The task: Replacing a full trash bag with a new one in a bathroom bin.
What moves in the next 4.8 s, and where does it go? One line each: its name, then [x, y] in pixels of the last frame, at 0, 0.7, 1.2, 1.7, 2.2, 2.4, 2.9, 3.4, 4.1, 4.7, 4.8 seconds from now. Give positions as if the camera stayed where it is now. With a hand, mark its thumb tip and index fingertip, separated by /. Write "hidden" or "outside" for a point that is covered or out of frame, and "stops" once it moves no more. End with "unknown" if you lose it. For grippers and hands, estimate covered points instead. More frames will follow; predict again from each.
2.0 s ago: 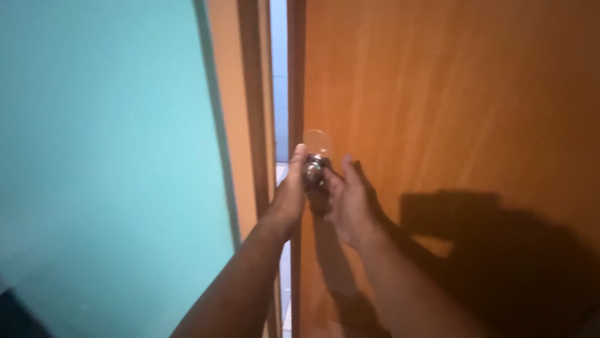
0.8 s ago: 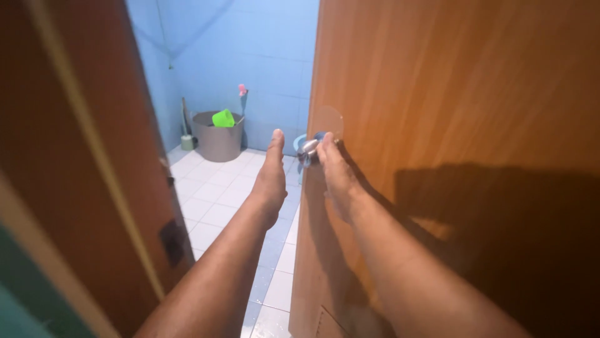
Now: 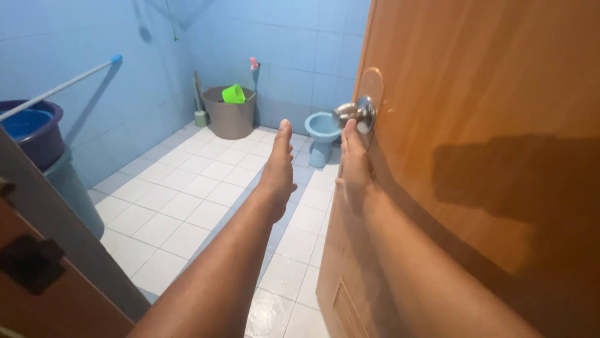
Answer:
wooden door: [469, 169] [502, 176] stops
left hand: [284, 127]/[283, 133] [272, 136]/[285, 152] [276, 152]/[298, 169] [296, 143]/[307, 158] [277, 127]/[287, 141] [267, 111]/[281, 132] [268, 63]/[278, 94] [283, 23]/[289, 56] [277, 16]/[280, 39] [313, 11]/[320, 35] [322, 15]/[330, 40]
right hand: [353, 119]/[348, 121] [378, 151]/[348, 162] [388, 189]/[355, 193] [406, 167]/[364, 177] [370, 149]/[335, 163] [360, 128]/[329, 144] [362, 68]/[334, 95] [363, 33]/[335, 64] [339, 29]/[318, 55] [373, 27]/[359, 51] [379, 34]/[366, 57]

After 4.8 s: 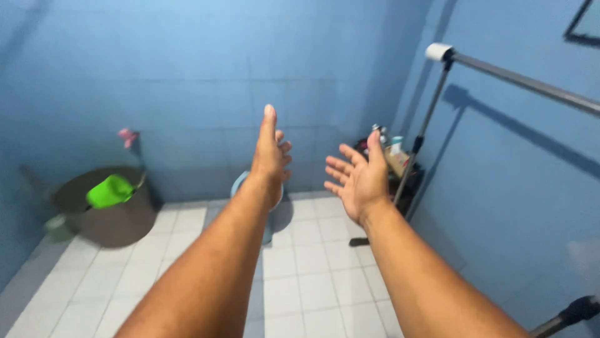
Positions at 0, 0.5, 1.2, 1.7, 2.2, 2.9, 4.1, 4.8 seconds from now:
left hand: [269, 111]/[275, 129] [353, 97]/[357, 122] [491, 110]/[497, 143] [557, 151]/[571, 194] [579, 182]/[599, 236] outside outside unknown
right hand: [377, 134]/[340, 147] [456, 131]/[414, 143] outside/[560, 203] outside outside outside unknown

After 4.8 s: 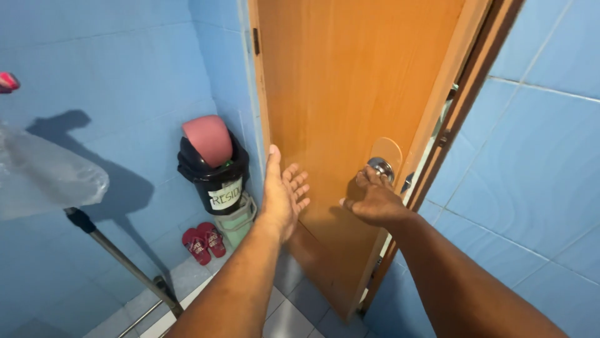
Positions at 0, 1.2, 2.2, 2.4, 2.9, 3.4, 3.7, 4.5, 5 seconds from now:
wooden door: [352, 131] [360, 115] [365, 185] stops
black trash bin with pink swing lid: [214, 164] [214, 164] [214, 164] [214, 164] [214, 164] [214, 164] [221, 158] stops
left hand: [270, 152]/[296, 166] [250, 147]/[278, 163] [179, 141]/[210, 156] [172, 136]/[199, 154] [178, 140]/[197, 158] [183, 150]/[193, 168] [204, 157]/[202, 168] [220, 168]/[202, 177] [219, 170]/[186, 174]
right hand: [342, 202]/[361, 171] [322, 178]/[350, 151] [235, 160]/[254, 157] [237, 151]/[250, 153] [236, 150]/[230, 162] [250, 154]/[257, 161] [247, 155]/[254, 155] [253, 173]/[254, 174] [253, 171]/[253, 174]

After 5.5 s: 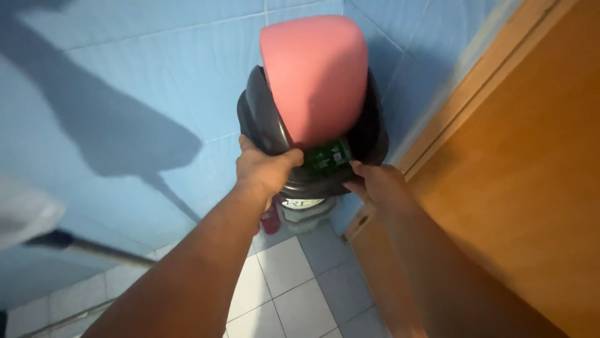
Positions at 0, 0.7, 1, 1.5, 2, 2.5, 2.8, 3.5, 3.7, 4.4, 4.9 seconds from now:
black trash bin with pink swing lid: [312, 117] [304, 218] [296, 263] outside outside outside outside outside outside outside outside
left hand: [299, 158]/[241, 137] [291, 298]/[220, 252] outside/[212, 287] outside outside outside outside outside outside outside outside
right hand: [357, 162]/[353, 164] [353, 253]/[355, 234] [348, 300]/[344, 281] outside outside outside outside outside outside outside outside

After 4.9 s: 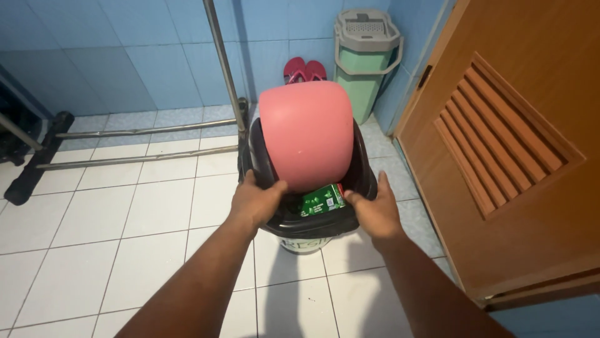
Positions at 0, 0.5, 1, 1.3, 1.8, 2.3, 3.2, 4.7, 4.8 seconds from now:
black trash bin with pink swing lid: [307, 167] [304, 167] [305, 170] [306, 170] [309, 167] [312, 166] [304, 158] [290, 150] [290, 152]
left hand: [285, 185]/[251, 171] [282, 172]/[258, 162] [279, 167]/[254, 155] [285, 167]/[256, 145] [294, 161]/[251, 135] [297, 161]/[258, 155] [239, 137]/[232, 136] [290, 209]/[257, 171] [289, 211]/[260, 172]
right hand: [348, 192]/[382, 172] [352, 186]/[368, 161] [349, 188]/[367, 163] [352, 192]/[365, 165] [357, 187]/[381, 172] [363, 184]/[372, 173] [339, 181]/[337, 184] [323, 172]/[335, 190] [322, 173]/[332, 194]

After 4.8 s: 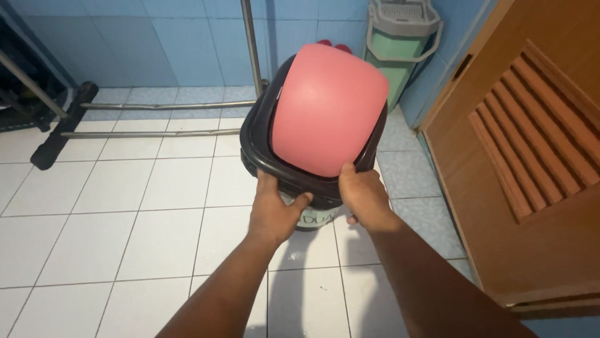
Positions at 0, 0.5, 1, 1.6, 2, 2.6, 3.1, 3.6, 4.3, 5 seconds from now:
black trash bin with pink swing lid: [315, 136] [314, 137] [313, 138] [318, 135] [318, 135] [309, 139] [289, 141] [298, 148] [304, 150] [306, 147]
left hand: [310, 197]/[282, 155] [313, 196]/[283, 159] [312, 192]/[283, 160] [319, 190]/[263, 156] [316, 193]/[261, 158] [301, 185]/[275, 153] [269, 173]/[249, 170] [253, 164]/[246, 158] [257, 167]/[253, 168] [257, 162]/[236, 161]
right hand: [346, 161]/[353, 184] [346, 162]/[347, 184] [342, 166]/[346, 180] [353, 161]/[360, 182] [353, 161]/[355, 179] [330, 168]/[334, 190] [278, 175]/[287, 198] [369, 156]/[353, 157] [369, 162]/[367, 170] [356, 189]/[344, 198]

